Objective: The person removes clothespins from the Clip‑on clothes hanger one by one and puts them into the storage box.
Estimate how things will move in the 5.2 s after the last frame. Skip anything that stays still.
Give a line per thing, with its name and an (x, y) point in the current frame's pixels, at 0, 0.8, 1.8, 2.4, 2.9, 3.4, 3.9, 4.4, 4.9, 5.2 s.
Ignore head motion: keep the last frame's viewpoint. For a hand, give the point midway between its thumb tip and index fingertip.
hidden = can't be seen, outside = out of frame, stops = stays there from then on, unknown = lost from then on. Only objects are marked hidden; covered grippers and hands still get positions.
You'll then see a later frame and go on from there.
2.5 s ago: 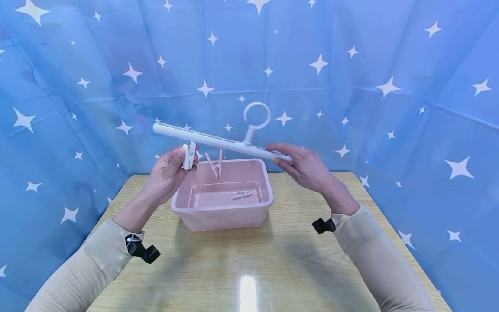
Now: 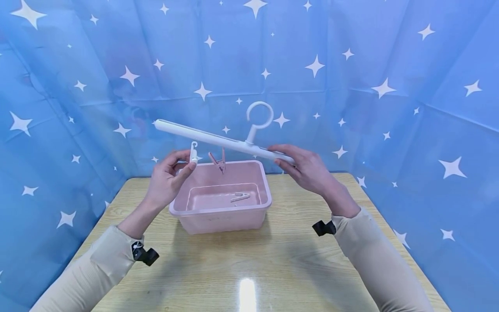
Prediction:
white clip-on clothes hanger: (236, 146) (234, 146) (230, 148) (228, 148) (227, 148) (226, 150) (228, 151) stops
white clothespin: (193, 154) (198, 164) (203, 177) (204, 183) hidden hidden hidden hidden hidden hidden
pink clothespin: (219, 163) (217, 164) (212, 166) (210, 166) (209, 167) (209, 169) (210, 170) stops
left hand: (200, 159) (205, 169) (210, 181) (209, 186) (208, 182) (208, 176) (213, 170) (216, 164) (220, 163) (220, 163)

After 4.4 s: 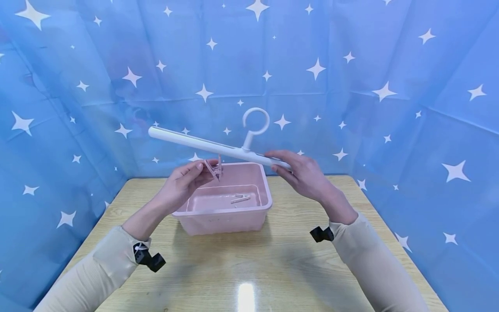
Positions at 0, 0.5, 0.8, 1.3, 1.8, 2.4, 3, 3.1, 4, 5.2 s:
white clip-on clothes hanger: (233, 152) (234, 152) (232, 152) (228, 152) (226, 153) (223, 151) (221, 151) (220, 151) (218, 150) (214, 149)
pink clothespin: (214, 170) (216, 170) (215, 171) (207, 170) (204, 170) (202, 168) (200, 166) (200, 166) (196, 162) (198, 167)
left hand: (217, 165) (222, 164) (222, 163) (215, 162) (208, 168) (206, 165) (209, 162) (209, 161) (205, 160) (207, 171)
right hand: (276, 163) (277, 163) (276, 163) (272, 162) (271, 163) (268, 161) (266, 161) (266, 161) (261, 160) (260, 160)

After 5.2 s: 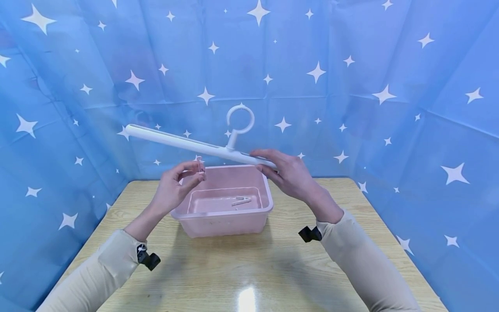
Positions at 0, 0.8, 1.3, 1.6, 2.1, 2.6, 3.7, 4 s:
pink clothespin: (200, 168) (201, 175) (203, 180) (203, 182) (204, 188) (203, 193) (229, 208) (229, 208)
left hand: (209, 172) (209, 176) (209, 181) (209, 185) (211, 191) (210, 194) (210, 186) (209, 184)

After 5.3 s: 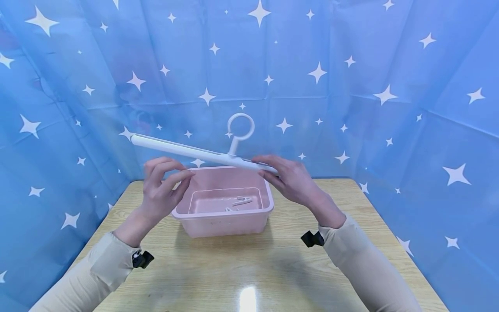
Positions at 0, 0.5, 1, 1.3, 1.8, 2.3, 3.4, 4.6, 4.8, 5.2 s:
white clip-on clothes hanger: (219, 158) (218, 160) (218, 165) (219, 168) (220, 174) (221, 181) (225, 205) (224, 230) (224, 235) (223, 245)
left hand: (198, 173) (201, 162) (201, 162) (203, 166) (204, 174) (205, 181) (211, 208) (212, 234) (212, 240) (211, 251)
right hand: (262, 167) (262, 169) (263, 173) (264, 176) (265, 181) (266, 188) (268, 205) (266, 230) (266, 235) (264, 243)

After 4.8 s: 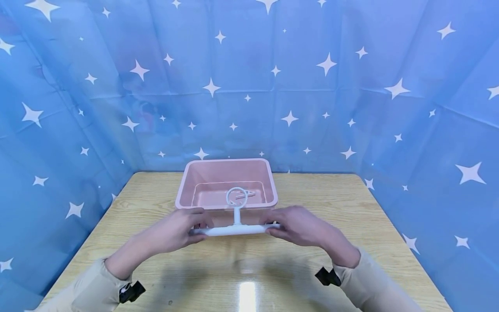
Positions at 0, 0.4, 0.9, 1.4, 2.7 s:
white clip-on clothes hanger: (228, 231) (227, 240) (226, 249) (225, 259) (226, 273)
left hand: (216, 235) (214, 245) (213, 256) (212, 264) (214, 277)
right hand: (271, 231) (269, 239) (267, 249) (266, 259) (265, 272)

